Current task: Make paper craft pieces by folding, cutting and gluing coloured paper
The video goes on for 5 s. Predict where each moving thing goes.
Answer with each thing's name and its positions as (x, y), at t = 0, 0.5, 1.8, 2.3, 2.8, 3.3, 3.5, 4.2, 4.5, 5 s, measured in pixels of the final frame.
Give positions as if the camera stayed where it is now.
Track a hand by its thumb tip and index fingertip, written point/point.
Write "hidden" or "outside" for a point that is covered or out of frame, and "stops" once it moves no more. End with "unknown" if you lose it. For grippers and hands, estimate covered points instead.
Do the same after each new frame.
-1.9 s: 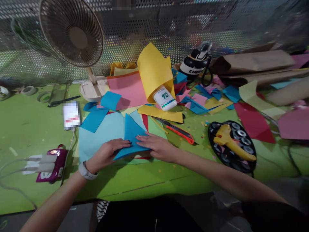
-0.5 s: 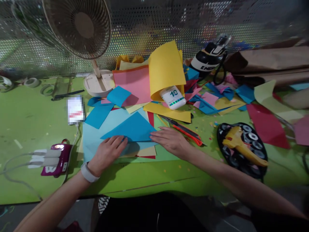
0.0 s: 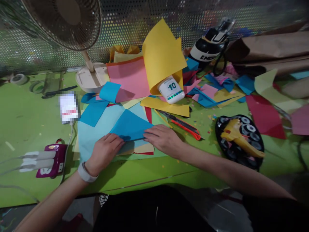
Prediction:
left hand: (123, 143)/(124, 143) (114, 142)/(115, 143) (122, 138)/(119, 141) (115, 137)/(113, 141) (142, 156)/(138, 131) (142, 160)/(137, 131) (142, 159)/(137, 132) (141, 157)/(138, 132) stops
right hand: (146, 140)/(143, 137) (141, 137)/(143, 139) (141, 136)/(144, 138) (141, 136)/(146, 137) (141, 136)/(145, 136) (141, 135)/(145, 137) (141, 135)/(145, 136) (149, 130)/(159, 131) (145, 137)/(145, 127) (132, 159)/(133, 133)

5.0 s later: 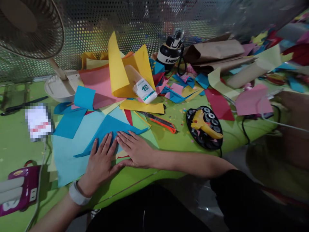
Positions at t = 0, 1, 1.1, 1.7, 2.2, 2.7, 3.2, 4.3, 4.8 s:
folded blue paper triangle: (110, 131) (111, 132) (111, 132) (111, 139) (111, 136) (109, 140) (110, 135) (109, 131) (109, 131)
left hand: (124, 162)/(119, 138) (124, 163)/(117, 138) (121, 165)/(113, 139) (99, 175)/(81, 151) (118, 176)/(113, 148) (90, 180)/(80, 155) (103, 155)/(105, 151) (112, 151)/(115, 138) (123, 157)/(116, 137)
right hand: (118, 167)/(116, 139) (131, 161)/(137, 133) (133, 159)/(138, 133) (137, 157)/(139, 134) (124, 162)/(118, 146) (136, 150)/(131, 140) (125, 144)/(122, 144) (119, 137)/(122, 136) (120, 137)/(123, 137)

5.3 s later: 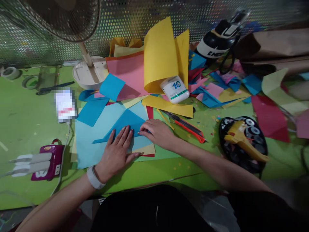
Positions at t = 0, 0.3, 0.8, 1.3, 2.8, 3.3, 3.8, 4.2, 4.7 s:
left hand: (140, 154)/(135, 131) (138, 153)/(134, 130) (133, 149)/(134, 130) (133, 151)/(133, 129) (137, 152)/(136, 131) (130, 159)/(126, 132) (109, 165)/(98, 136) (152, 164)/(142, 132) (136, 165)/(129, 134)
right hand: (138, 132)/(141, 132) (147, 127)/(151, 127) (125, 153)/(128, 127) (127, 155)/(132, 128) (136, 156)/(140, 130) (132, 163)/(136, 132) (147, 159)/(151, 130) (147, 155)/(152, 130) (147, 157)/(152, 130)

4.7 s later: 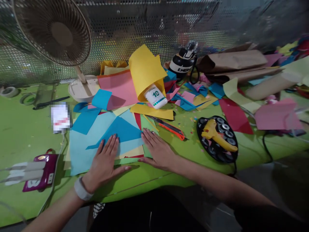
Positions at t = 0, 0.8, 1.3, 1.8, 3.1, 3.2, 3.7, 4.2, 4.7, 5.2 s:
folded blue paper triangle: (120, 131) (121, 133) (112, 146) (121, 136) (121, 133) (121, 133) (122, 135) (121, 134) (120, 140) (117, 143)
left hand: (128, 168)/(120, 139) (105, 160)/(98, 138) (111, 149)/(110, 155) (115, 137)/(113, 141) (121, 154)/(119, 136) (121, 154)/(118, 135) (121, 154)/(119, 135) (122, 154)/(117, 138) (117, 149)/(114, 136) (112, 142)/(111, 146)
right hand: (139, 159)/(141, 135) (141, 143)/(141, 139) (130, 162)/(134, 163) (133, 157)/(118, 161) (122, 149)/(125, 150) (121, 147)/(125, 148) (136, 160)/(123, 154) (129, 138)/(128, 132) (127, 136)/(132, 132) (123, 133)/(130, 131)

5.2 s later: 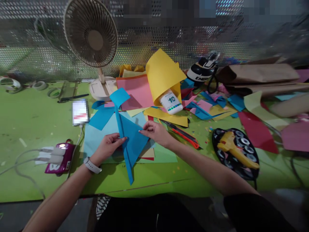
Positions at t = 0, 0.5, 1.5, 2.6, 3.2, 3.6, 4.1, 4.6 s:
folded blue paper triangle: (131, 140) (131, 143) (131, 135) (133, 138) (137, 145) (140, 148) stops
left hand: (127, 139)/(125, 142) (128, 140)/(126, 143) (128, 140)/(121, 146) (128, 144)/(130, 153) (135, 149)/(131, 156) (136, 150)/(131, 159) (135, 150)/(124, 159) (135, 148)/(122, 158)
right hand: (139, 132)/(144, 130) (135, 136)/(136, 134) (135, 155)/(126, 155) (132, 135)/(140, 141) (131, 135)/(132, 129) (131, 135)/(134, 134) stops

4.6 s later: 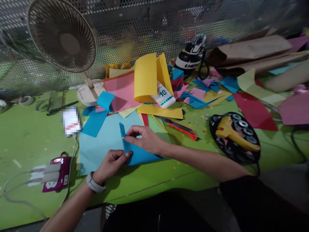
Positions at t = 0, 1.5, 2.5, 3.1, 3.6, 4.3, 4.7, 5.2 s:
folded blue paper triangle: (136, 153) (112, 135) (110, 135) (111, 137) (110, 137) (110, 137) (111, 141) (107, 141)
left hand: (130, 153)/(119, 165) (117, 146)/(118, 148) (119, 145)/(119, 145) (122, 146)/(122, 147) (121, 145)/(122, 146) (121, 145)/(121, 146) (125, 148)/(123, 143) (123, 147)/(122, 146)
right hand: (123, 139)/(128, 140) (122, 141)/(121, 137) (129, 126)/(134, 134) (134, 119)/(133, 123) (121, 144)/(126, 143) (134, 122)/(134, 126) (123, 139)/(131, 143) (136, 120)/(135, 123)

